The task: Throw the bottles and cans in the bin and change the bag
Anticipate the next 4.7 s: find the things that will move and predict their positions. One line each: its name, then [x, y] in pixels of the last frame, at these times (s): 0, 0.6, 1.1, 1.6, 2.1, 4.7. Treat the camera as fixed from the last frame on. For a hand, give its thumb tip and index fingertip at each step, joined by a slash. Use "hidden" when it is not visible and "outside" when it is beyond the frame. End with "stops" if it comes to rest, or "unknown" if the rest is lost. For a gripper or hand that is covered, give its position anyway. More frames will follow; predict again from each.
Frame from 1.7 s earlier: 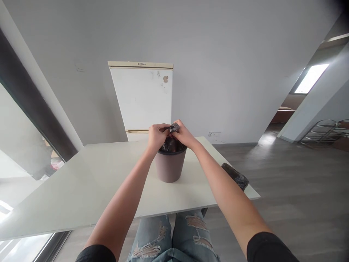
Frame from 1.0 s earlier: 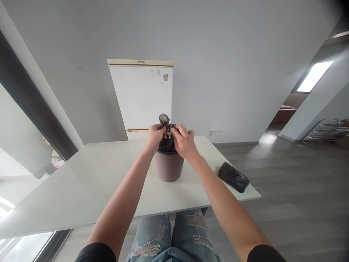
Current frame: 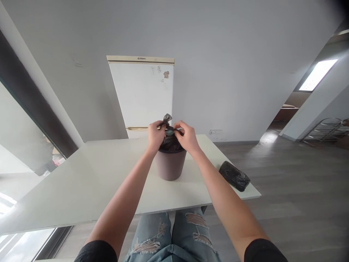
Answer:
black trash bag filled with bottles and cans: [171, 141] [166, 141] [167, 141] [169, 141] [167, 142] [264, 181]
empty black trash bag: [234, 176] [234, 176] [234, 176] [234, 176] [234, 176] [201, 191]
left hand: [165, 126]/[167, 128] [167, 133]/[165, 131] [168, 126]/[166, 126] [164, 128]/[164, 126] [167, 127]/[167, 123] [193, 191]/[194, 194]
right hand: [176, 132]/[172, 130] [175, 132]/[167, 126] [172, 131]/[172, 134] [178, 129]/[180, 132] [170, 144]/[170, 143] [315, 192]/[292, 170]

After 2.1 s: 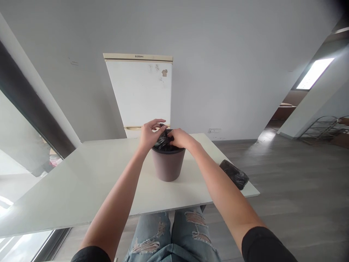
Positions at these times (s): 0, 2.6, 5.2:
black trash bag filled with bottles and cans: [165, 142] [263, 180] [213, 179]
empty black trash bag: [234, 175] [200, 191] [159, 191]
left hand: [165, 126]/[166, 122] [192, 190]/[193, 193] [143, 172]/[146, 172]
right hand: [169, 144]/[168, 142] [314, 190]/[291, 169] unknown

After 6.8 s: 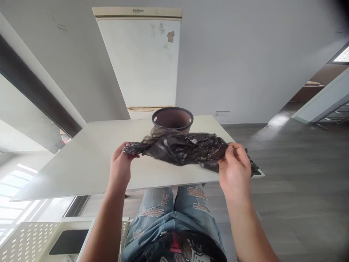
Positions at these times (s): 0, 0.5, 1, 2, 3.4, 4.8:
empty black trash bag: [177, 148] [178, 164] [156, 178] [192, 174] [188, 161] [185, 175]
left hand: [132, 147]/[133, 148] [150, 155]/[154, 158] [136, 142]/[138, 146] [175, 167]/[167, 149] [156, 168]/[154, 165] [142, 158]/[150, 152]
right hand: [229, 145]/[228, 149] [196, 165]/[194, 168] [179, 229]/[163, 207] [195, 162]/[193, 150] [218, 162]/[219, 147] [249, 170]/[235, 159]

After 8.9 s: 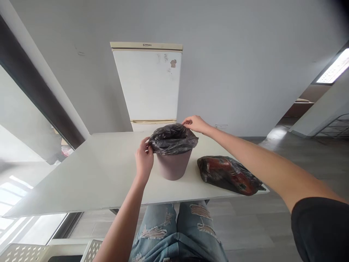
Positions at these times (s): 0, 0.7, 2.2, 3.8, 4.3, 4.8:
empty black trash bag: [173, 139] [172, 138] [176, 144] hidden [177, 147] [177, 141]
mauve plastic bin: [173, 161] [173, 161] [173, 161] [173, 161] [173, 161] [179, 154]
left hand: [149, 148]/[150, 137] [154, 153]/[157, 153] [157, 160]/[157, 166] [168, 167]/[155, 148] [152, 164]/[145, 147] [146, 163]/[149, 157]
right hand: [183, 127]/[181, 127] [180, 132]/[185, 133] [203, 156]/[201, 158] unknown

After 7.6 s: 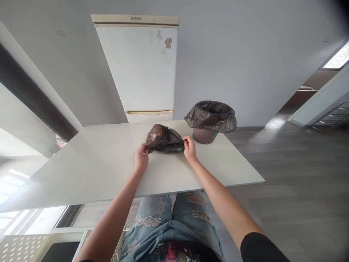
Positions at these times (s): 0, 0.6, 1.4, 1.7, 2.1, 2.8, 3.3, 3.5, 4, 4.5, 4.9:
black trash bag filled with bottles and cans: [165, 140] [166, 143] [165, 141] [163, 144] [161, 146] [163, 145] [165, 145] [166, 146] [168, 146] [164, 149] [164, 151]
clear bottle with teal cap: hidden hidden [167, 149] [167, 148] [167, 149] [167, 149] [169, 150] [171, 151] [177, 155] [168, 180] hidden
left hand: [147, 149]/[150, 147] [143, 151]/[149, 153] [149, 151]/[149, 147] [140, 149]/[144, 147] [130, 150]/[132, 149] [142, 152]/[142, 143] [143, 152]/[146, 150] [148, 154]/[152, 151] [150, 152]/[151, 150] [165, 194]/[167, 170] unknown
right hand: [185, 142]/[182, 143] [190, 142]/[187, 139] [179, 146]/[174, 139] [184, 144]/[181, 137] [181, 148]/[176, 145] [185, 147]/[183, 144] [180, 149]/[174, 148] [172, 153]/[166, 151] [192, 154]/[190, 151] [183, 173]/[181, 168] [170, 168]/[166, 170]

